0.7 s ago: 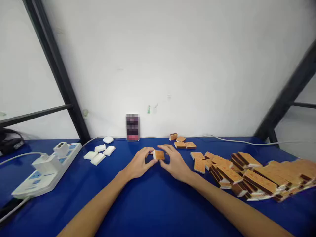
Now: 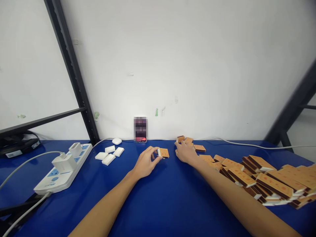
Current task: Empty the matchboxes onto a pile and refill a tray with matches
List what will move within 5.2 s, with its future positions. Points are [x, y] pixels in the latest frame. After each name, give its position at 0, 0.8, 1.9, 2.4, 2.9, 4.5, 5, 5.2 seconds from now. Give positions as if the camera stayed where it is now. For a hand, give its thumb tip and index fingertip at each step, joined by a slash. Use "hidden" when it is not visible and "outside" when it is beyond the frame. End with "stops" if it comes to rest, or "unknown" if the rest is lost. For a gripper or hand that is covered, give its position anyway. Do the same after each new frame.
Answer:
orange matchbox sleeve: [164, 153] [165, 153] [165, 153] [157, 150] [155, 151] stops
left hand: [162, 156]/[162, 149] [165, 158]/[162, 148] [165, 158]/[161, 151] [153, 152]/[153, 147] [126, 151]/[123, 146] unknown
right hand: [176, 149]/[176, 144] [171, 153]/[172, 153] [170, 154]/[168, 151] [175, 155]/[170, 149] [182, 151]/[183, 147] outside unknown

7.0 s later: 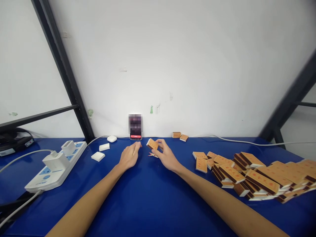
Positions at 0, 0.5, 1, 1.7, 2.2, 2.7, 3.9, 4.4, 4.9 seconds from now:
orange matchbox sleeve: [153, 144] [154, 147] [153, 145] [155, 147] [156, 148] [164, 145] [174, 139] stops
white matchbox tray: hidden hidden hidden [150, 148] [152, 149] [152, 150] [119, 149] stops
orange matchbox sleeve: [201, 165] [201, 165] [201, 165] [201, 165] [201, 165] [201, 165] [201, 165] [201, 165] [191, 161]
left hand: [138, 143]/[141, 148] [149, 149]/[151, 145] [150, 149]/[149, 146] [149, 152]/[151, 150] [151, 150]/[152, 150] [150, 150]/[151, 151] [142, 153]/[143, 152] unknown
right hand: [153, 150]/[154, 145] [156, 150]/[154, 143] [156, 146]/[160, 144] [159, 145]/[158, 146] [160, 146]/[158, 147] [166, 144]/[164, 146] [167, 148]/[164, 144] [165, 148]/[165, 144] [192, 166]/[184, 160]

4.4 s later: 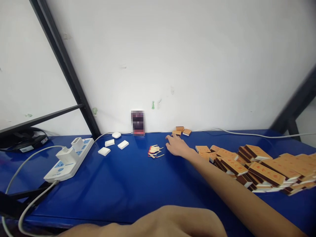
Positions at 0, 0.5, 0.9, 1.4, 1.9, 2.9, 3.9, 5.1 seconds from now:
orange matchbox sleeve: [204, 156] [192, 154] [183, 153] [171, 151] [157, 149] [158, 148] [170, 142] [168, 139]
white matchbox tray: hidden hidden hidden [168, 151] [163, 150] [154, 149] [147, 143] [126, 143]
orange matchbox sleeve: [202, 149] [202, 149] [202, 149] [202, 149] [202, 149] [202, 149] [202, 149] [158, 146]
right hand: [167, 143]/[167, 139] [193, 160]/[186, 154] [207, 170]/[192, 164] [173, 154]/[169, 147] [163, 154]/[166, 148] [164, 144]/[161, 147] [173, 144]/[173, 139] [160, 149]/[163, 142]

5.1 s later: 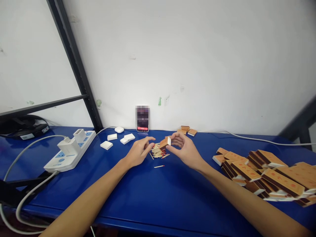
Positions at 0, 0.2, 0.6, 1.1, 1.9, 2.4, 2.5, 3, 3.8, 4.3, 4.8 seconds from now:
orange matchbox sleeve: [164, 142] [163, 141] [164, 143] [164, 145] [176, 140] stops
white matchbox tray: [169, 141] [156, 144] [157, 145] [157, 146] [143, 138] [140, 139] [140, 139] [142, 140] [138, 139] stops
orange matchbox sleeve: [220, 159] [220, 159] [220, 159] [220, 159] [220, 159] hidden hidden hidden [162, 143] [163, 143] [178, 135]
left hand: [153, 143]/[155, 140] [155, 143]/[157, 144] [149, 144]/[154, 142] [156, 145]/[156, 143] [142, 139]/[140, 138] [141, 139]/[140, 135] [142, 140]/[141, 136] [144, 141]/[146, 139] [157, 147]/[158, 139] [155, 145]/[156, 140] [153, 143]/[154, 139]
right hand: [166, 146]/[170, 139] [166, 142]/[167, 140] [167, 140]/[163, 143] [168, 144]/[162, 146] [179, 144]/[178, 141] [200, 150]/[200, 147] [208, 156]/[208, 154] [210, 157]/[201, 153] [165, 147]/[169, 144] [165, 145]/[162, 144] [179, 136]/[182, 134]

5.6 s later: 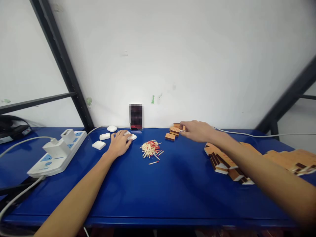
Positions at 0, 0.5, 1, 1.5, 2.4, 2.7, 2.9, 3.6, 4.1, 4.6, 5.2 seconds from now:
orange matchbox sleeve: [210, 143] [209, 143] [191, 140] [164, 137] [170, 141] [169, 140] [169, 140] [170, 139] [161, 137] [159, 139] [168, 135]
white matchbox tray: hidden hidden hidden [168, 133] [172, 138] [171, 138] [171, 138] [172, 137] [156, 141] [153, 140] [150, 140]
left hand: [131, 138]/[132, 136] [131, 136]/[132, 133] [136, 140]/[139, 139] [140, 139]/[144, 139] [142, 135]/[144, 135] [142, 133]/[142, 135] [141, 135]/[141, 134] [142, 134]/[142, 134] [150, 142]/[153, 138] [154, 141]/[155, 141] [148, 142]/[149, 140]
right hand: [180, 132]/[182, 131] [195, 121]/[197, 119] unknown

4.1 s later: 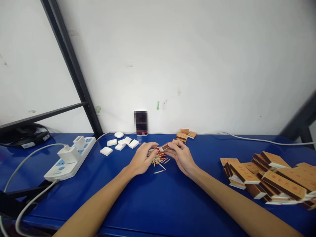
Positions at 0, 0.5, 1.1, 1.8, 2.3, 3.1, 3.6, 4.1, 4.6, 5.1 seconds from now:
orange matchbox sleeve: [164, 147] [161, 150] [173, 145] [178, 141] [183, 140] [183, 140] hidden hidden hidden hidden
white matchbox tray: [160, 149] [158, 149] [155, 148] [137, 138] [139, 142] [135, 141] [135, 141] hidden hidden hidden
orange matchbox sleeve: hidden hidden [226, 163] [226, 163] [199, 155] [160, 143] [167, 143] [182, 139] [185, 146] [185, 147]
white matchbox tray: hidden hidden hidden hidden hidden [154, 148] [158, 148] [143, 138] [139, 142] [138, 145]
left hand: [155, 150]/[158, 146] [159, 150]/[161, 149] [153, 150]/[154, 147] [135, 140]/[136, 138] [139, 142]/[141, 139] [151, 147]/[154, 141] [153, 149]/[156, 147] [141, 141]/[142, 139] [140, 143]/[141, 140] [136, 146]/[139, 142]
right hand: [168, 143]/[173, 146] [165, 146]/[165, 149] [175, 142]/[170, 143] [181, 142]/[179, 136] [204, 154]/[206, 148] [161, 143]/[164, 144] [171, 139]/[169, 143] [180, 142]/[178, 135] [184, 148]/[183, 141] [212, 173]/[203, 167]

